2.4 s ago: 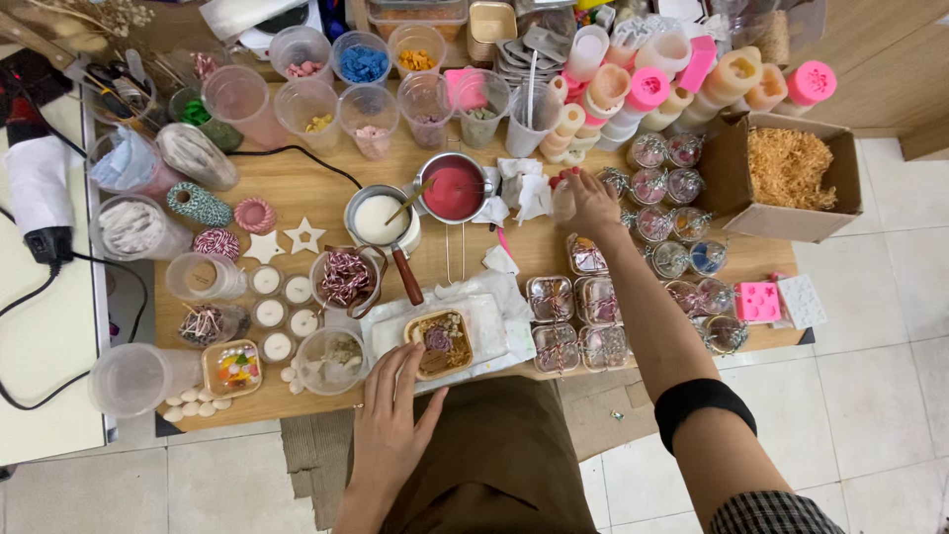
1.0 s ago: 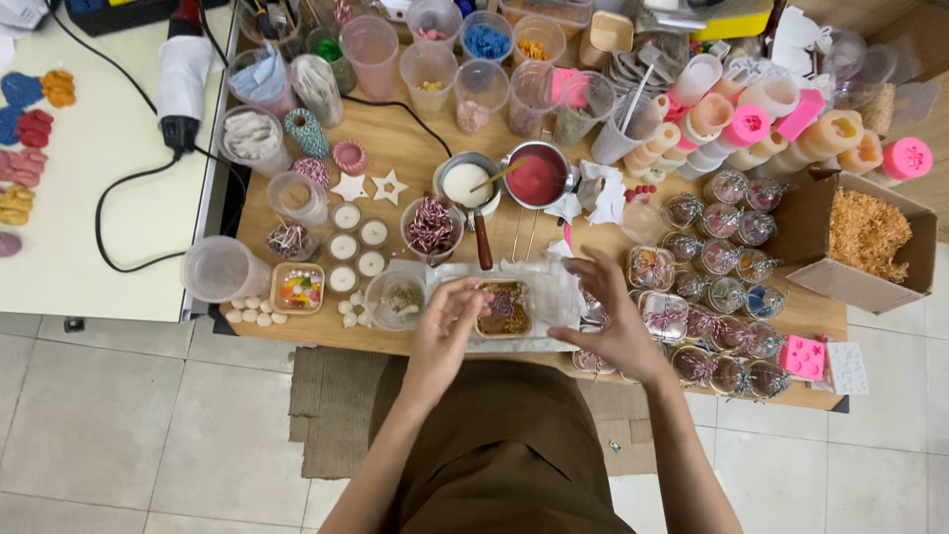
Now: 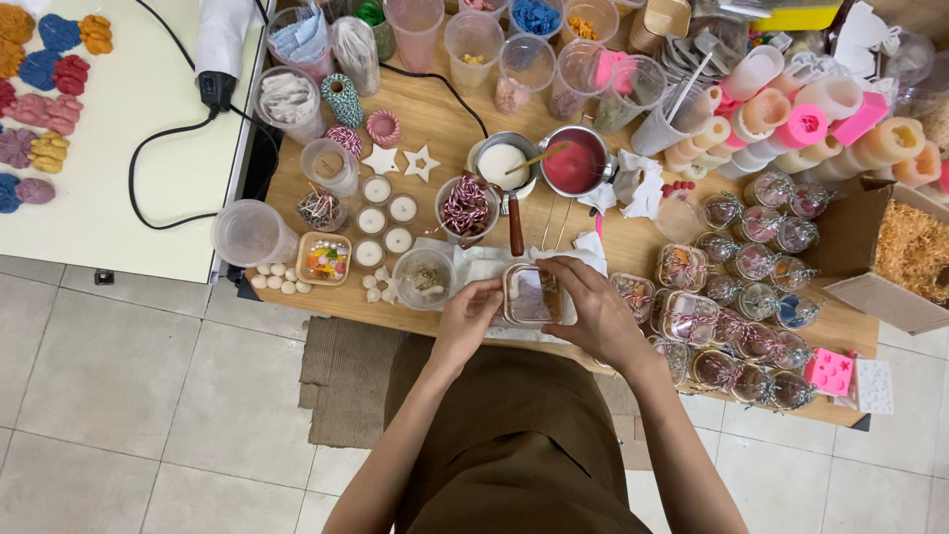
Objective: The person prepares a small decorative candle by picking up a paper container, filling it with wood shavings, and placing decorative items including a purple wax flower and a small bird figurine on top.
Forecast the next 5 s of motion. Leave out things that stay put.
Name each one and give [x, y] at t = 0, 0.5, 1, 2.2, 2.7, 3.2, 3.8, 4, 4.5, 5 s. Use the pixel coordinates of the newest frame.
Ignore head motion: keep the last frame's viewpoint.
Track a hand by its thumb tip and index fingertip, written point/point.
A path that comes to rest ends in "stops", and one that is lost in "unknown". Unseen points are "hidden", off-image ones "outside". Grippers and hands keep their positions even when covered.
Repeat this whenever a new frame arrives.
length of red and white twine: hidden hidden hidden [519, 157] [638, 173] [709, 238] [713, 279] [679, 333] [606, 299] [529, 306]
left hand: [500, 295]/[503, 284] [505, 270]/[507, 272] [480, 293]/[479, 283] [462, 196]/[464, 187] [433, 186]/[439, 172] [485, 198]/[479, 155] [506, 278]/[505, 304] [415, 320]/[406, 349] [464, 308]/[479, 304] [516, 299]/[537, 301]
right hand: [548, 332]/[541, 262] [550, 331]/[541, 260] [518, 276]/[516, 235] [614, 106]/[608, 102] outside/[939, 125] outside outside outside [787, 268]/[791, 270] [546, 307]/[543, 304]

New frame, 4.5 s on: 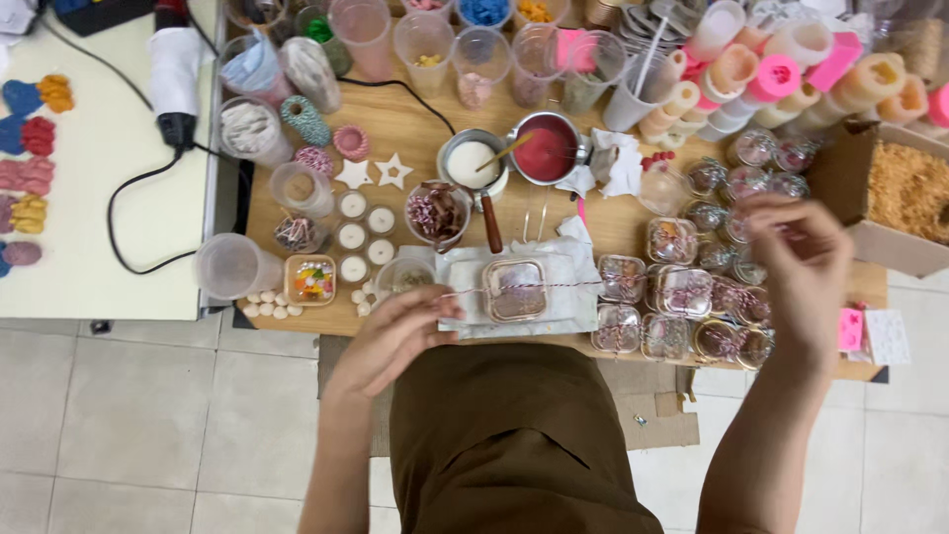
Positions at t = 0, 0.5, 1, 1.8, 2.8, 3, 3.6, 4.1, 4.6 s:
length of red and white twine: [571, 285] [492, 302] [506, 285] [531, 281] [540, 304] [553, 298] [561, 280] [559, 297] [545, 283]
left hand: [432, 311]/[447, 305] [477, 296]/[500, 296] [461, 301]/[465, 286] [435, 294]/[439, 265] [496, 350]/[509, 329] [520, 353]/[531, 319] [543, 318]/[550, 311] [544, 309]/[552, 303] [533, 297]/[526, 286]
right hand: [749, 230]/[753, 232] [508, 301]/[506, 297] [548, 270]/[551, 266] [568, 268]/[570, 262] [582, 272]/[589, 267] [593, 270]/[602, 265] [587, 266]/[592, 250] [577, 299]/[569, 287] [556, 290]/[555, 280]

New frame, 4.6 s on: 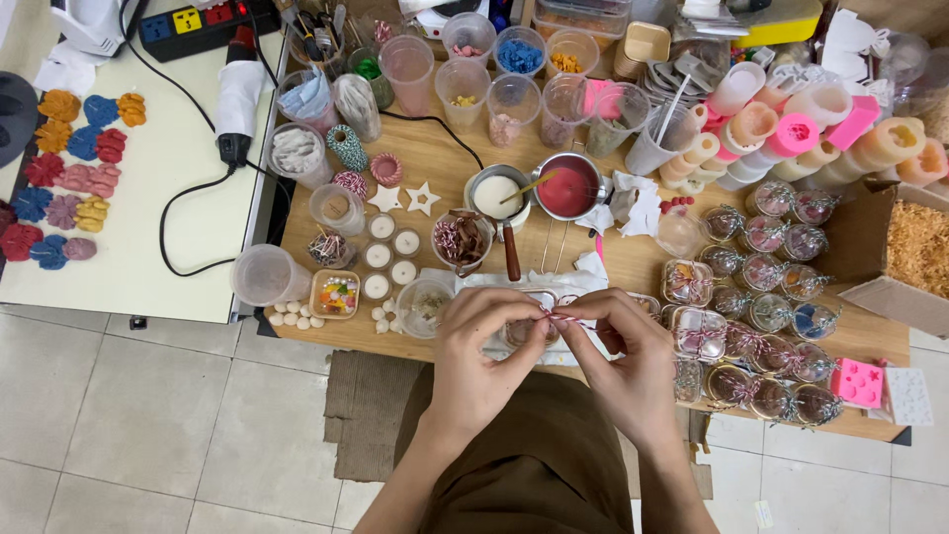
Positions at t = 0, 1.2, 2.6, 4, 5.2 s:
length of red and white twine: [553, 314] [543, 315] [561, 345] [552, 336] [526, 312]
left hand: [540, 327]/[534, 315] [512, 314]/[518, 304] [545, 355]/[548, 343] [531, 333]/[529, 298] [404, 300]/[413, 292]
right hand: [564, 322]/[564, 312] [572, 305]/[560, 311] [572, 350]/[569, 350] [570, 335]/[561, 341] [636, 327]/[637, 354]

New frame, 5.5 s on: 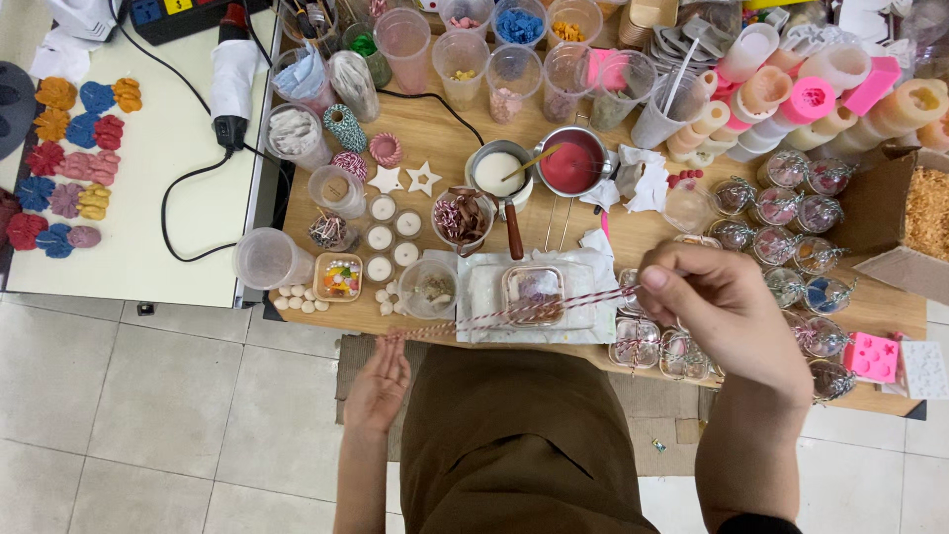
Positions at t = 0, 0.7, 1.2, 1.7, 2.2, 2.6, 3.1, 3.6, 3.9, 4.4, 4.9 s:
small square paper container with decorations: [534, 295] [534, 295] [534, 295] [535, 300] [537, 300] [537, 301] [541, 323] [536, 327] [504, 285] [478, 258] [484, 263]
clear square plastic lid: [534, 294] [534, 294] [534, 294] [535, 299] [537, 297] [537, 298] [544, 327] [537, 331] [504, 288] [478, 259] [484, 264]
length of red and white twine: [526, 311] [497, 346] [537, 311] [538, 304] [510, 329] [508, 329] [539, 330] [535, 327] [508, 298] [493, 294] [491, 290]
left hand: [380, 343]/[391, 334] [461, 346]/[456, 327] [501, 301]/[493, 289] [515, 287]/[501, 261] [537, 300]/[526, 266] [537, 305]/[527, 269] [536, 322]/[534, 306] [534, 314]/[523, 299] [504, 276]/[496, 263] [478, 249]/[455, 247] [483, 252]/[465, 246]
right hand: [649, 277]/[655, 308] [521, 359]/[527, 351] [578, 306]/[580, 303] [561, 317]/[571, 261] [549, 342]/[541, 264] [551, 336]/[541, 265] [573, 360]/[549, 281] [539, 300]/[534, 286] [520, 316]/[518, 297] [511, 335]/[517, 332] [508, 335]/[513, 304]

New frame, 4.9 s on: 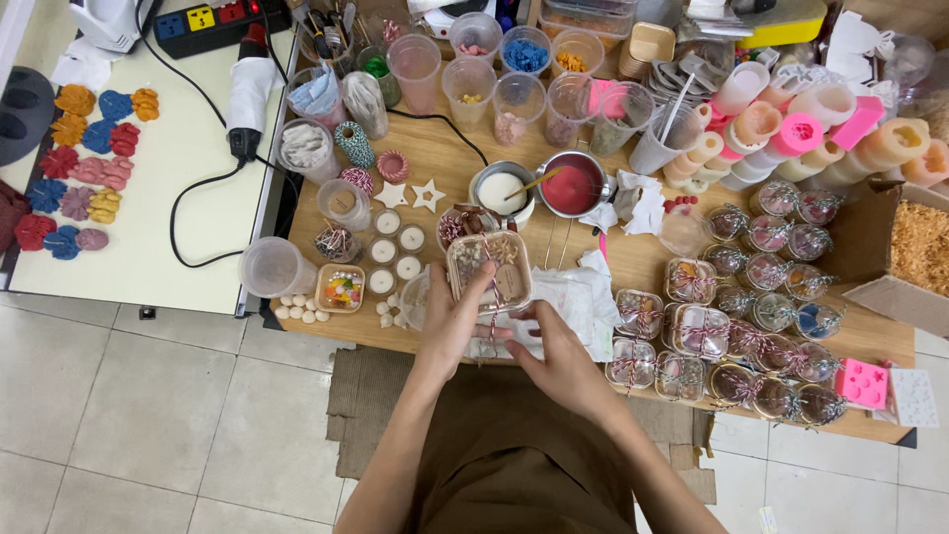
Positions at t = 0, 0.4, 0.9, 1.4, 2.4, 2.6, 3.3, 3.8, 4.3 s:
small square paper container with decorations: [489, 271] [490, 292] [493, 310] [511, 316] [526, 311] stops
clear square plastic lid: [489, 273] [490, 294] [493, 311] [511, 313] [526, 310] stops
length of red and white twine: [494, 301] [491, 300] [493, 313] [513, 313] [527, 311] [528, 312] [529, 312] [535, 308] [545, 301]
left hand: [488, 263]/[471, 258] [486, 284]/[474, 283] [489, 302]/[474, 290] [472, 288]/[488, 323] [515, 316]/[500, 287] [515, 317]/[495, 288] [442, 293]/[443, 291] [500, 305]/[513, 275] [516, 286]/[534, 267]
right hand: [509, 346]/[515, 316] [515, 328]/[503, 312] [539, 285]/[517, 313] [531, 301]/[530, 313] [542, 306]/[557, 324] [541, 306]/[557, 319] [604, 308]/[611, 293] [597, 302]/[595, 291] [594, 284]/[592, 269]

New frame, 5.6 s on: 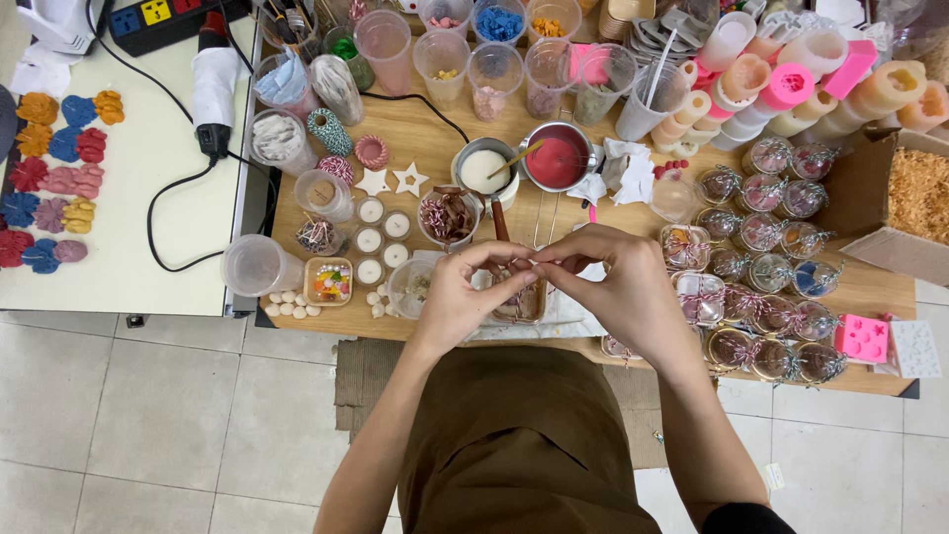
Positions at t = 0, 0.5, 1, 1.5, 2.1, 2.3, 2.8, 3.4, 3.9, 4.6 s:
length of red and white twine: [528, 273] [526, 269] [516, 278] [523, 275] [546, 260] [561, 259] [560, 252] [559, 280] [532, 282] [529, 289]
left hand: [528, 278]/[528, 253] [526, 275]/[526, 261] [522, 271]/[526, 260] [521, 271]/[526, 256] [548, 263]/[554, 248] [560, 266]/[568, 251] [549, 247]/[546, 243] [549, 280]/[546, 274] [487, 281]/[481, 277] [488, 320]/[481, 319]
right hand: [546, 271]/[542, 254] [530, 278]/[541, 241] [510, 327]/[517, 258] [513, 320]/[527, 259] [534, 296]/[543, 231] [587, 245]/[568, 231] [577, 250]/[577, 246] [560, 279]/[548, 251] [589, 256]/[584, 255] [562, 290]/[557, 267]

